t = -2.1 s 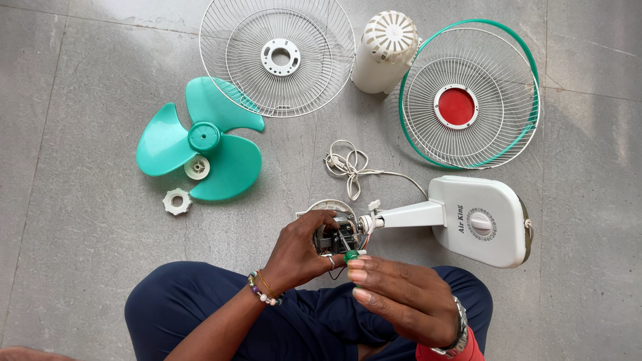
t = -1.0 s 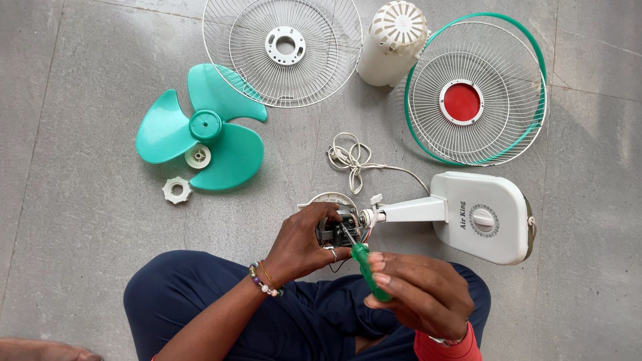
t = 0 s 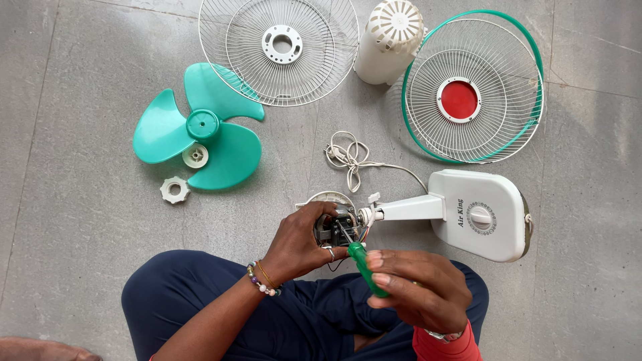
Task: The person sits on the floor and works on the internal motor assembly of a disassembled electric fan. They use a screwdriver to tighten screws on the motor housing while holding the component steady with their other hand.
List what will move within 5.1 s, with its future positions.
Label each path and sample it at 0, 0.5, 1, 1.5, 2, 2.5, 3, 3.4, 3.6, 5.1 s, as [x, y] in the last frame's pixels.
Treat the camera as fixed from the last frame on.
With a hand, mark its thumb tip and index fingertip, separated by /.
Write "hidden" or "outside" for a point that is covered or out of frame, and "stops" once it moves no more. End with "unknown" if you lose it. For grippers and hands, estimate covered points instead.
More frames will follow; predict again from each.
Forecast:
right hand: [364, 297]/[381, 275] [365, 296]/[367, 272] [357, 305]/[364, 272] [361, 305]/[368, 278] [366, 297]/[367, 282] [356, 295]/[378, 282] [356, 289]/[371, 279] [366, 302]/[374, 286] [358, 303]/[373, 281] [369, 285]/[383, 269]

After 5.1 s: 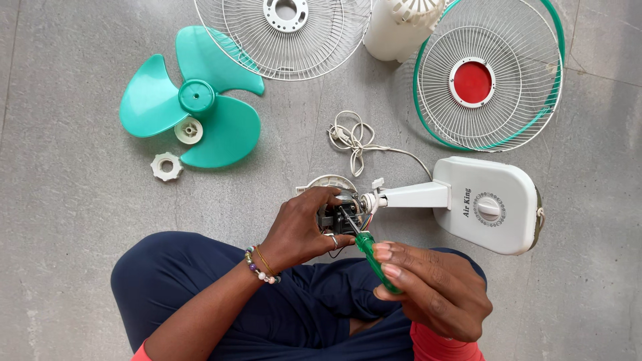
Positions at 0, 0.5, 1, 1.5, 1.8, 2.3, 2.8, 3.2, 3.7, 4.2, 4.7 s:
green-handled screwdriver: [366, 245] [359, 246] [361, 248] [363, 252] [377, 233] [399, 232] [385, 232] [380, 231] stops
left hand: [351, 245]/[340, 194] [349, 242]/[340, 195] [352, 244]/[339, 196] [347, 242]/[339, 201] [354, 245]/[338, 206] [353, 245]/[336, 208] [352, 246]/[331, 209] stops
right hand: [375, 276]/[391, 261] [366, 289]/[369, 272] [366, 288]/[378, 271] [351, 297]/[370, 288] [385, 266]/[398, 245] [418, 260]/[441, 238] [397, 259]/[417, 236] [389, 256]/[408, 236] [386, 258]/[402, 239] [397, 257]/[393, 242] [401, 249]/[405, 233]

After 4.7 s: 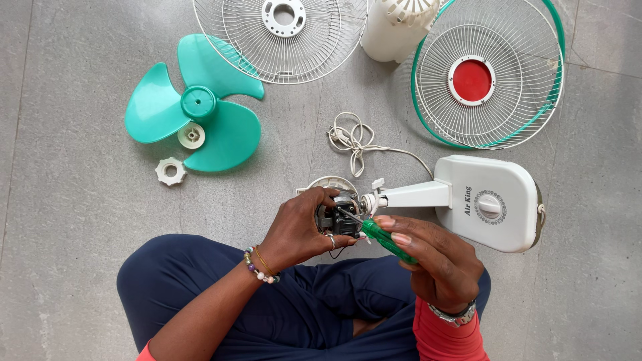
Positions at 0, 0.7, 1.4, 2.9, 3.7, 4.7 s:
green-handled screwdriver: [372, 230] [390, 214] [376, 228] [360, 238] [362, 237] [398, 231]
left hand: [352, 246]/[329, 212] [353, 248]/[330, 211] [352, 247]/[330, 211] [353, 245]/[330, 208] [353, 244]/[330, 207] [352, 247]/[349, 207]
right hand: [397, 247]/[400, 232] [423, 220]/[431, 198] [392, 254]/[414, 228] [373, 271]/[380, 258] [371, 263]/[383, 250] [411, 251]/[429, 234]

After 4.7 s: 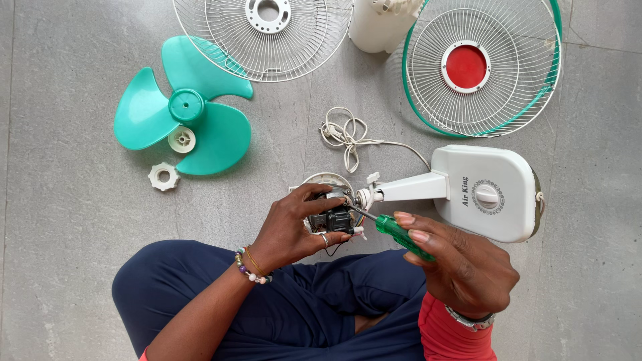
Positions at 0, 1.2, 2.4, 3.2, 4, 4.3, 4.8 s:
green-handled screwdriver: [388, 227] [384, 230] [382, 234] [372, 240] [388, 233] stops
right hand: [403, 246]/[419, 228] [402, 252]/[417, 235] [395, 261]/[421, 238] [393, 280]/[398, 256] [403, 257]/[436, 230] [404, 257]/[436, 232] [421, 270]/[420, 250]

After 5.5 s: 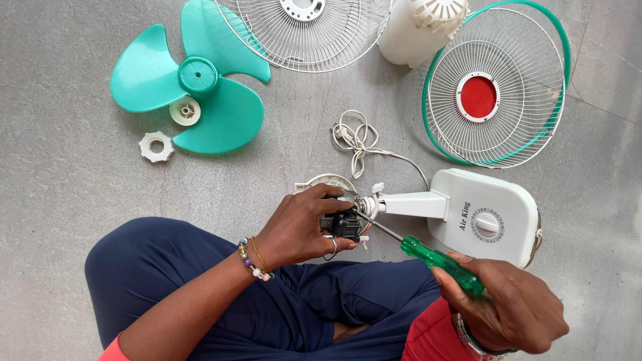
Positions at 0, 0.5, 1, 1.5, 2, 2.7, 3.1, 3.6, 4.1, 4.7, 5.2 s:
green-handled screwdriver: [413, 248] [405, 253] [407, 251] [407, 249] [408, 248] [431, 246] [428, 248] [423, 245] [416, 249] stops
right hand: [437, 265]/[471, 258] [427, 264]/[448, 262] [432, 261]/[451, 261] [429, 259]/[449, 258] [426, 260]/[455, 252] [450, 244]/[481, 245] [429, 245]/[465, 244] [420, 247]/[457, 244] [409, 250]/[449, 249] [412, 249]/[452, 246] [418, 251]/[459, 248]

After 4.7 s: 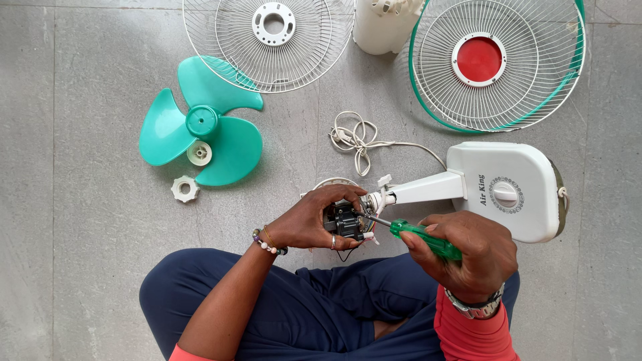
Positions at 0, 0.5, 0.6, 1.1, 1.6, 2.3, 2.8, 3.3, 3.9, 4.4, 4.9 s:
green-handled screwdriver: [402, 229] [407, 230] [407, 230] [402, 230] [401, 231] [400, 231] [397, 233] [393, 236] [387, 241] [391, 233] [389, 230]
left hand: [354, 247]/[358, 212] [354, 248]/[357, 212] [353, 247]/[356, 212] [354, 246]/[357, 211] [354, 246]/[357, 207] [353, 246]/[357, 208] [352, 246]/[356, 208] [354, 242]/[358, 203] [351, 238]/[355, 205] [359, 235]/[359, 200] [363, 232]/[367, 198]
right hand: [404, 231]/[441, 220] [411, 232]/[451, 221] [410, 232]/[450, 222] [403, 233]/[442, 223] [399, 232]/[439, 224] [397, 235]/[436, 225] [392, 237]/[430, 228] [382, 248]/[421, 238] [371, 245]/[404, 247] [380, 236]/[412, 236] [385, 226]/[416, 231]

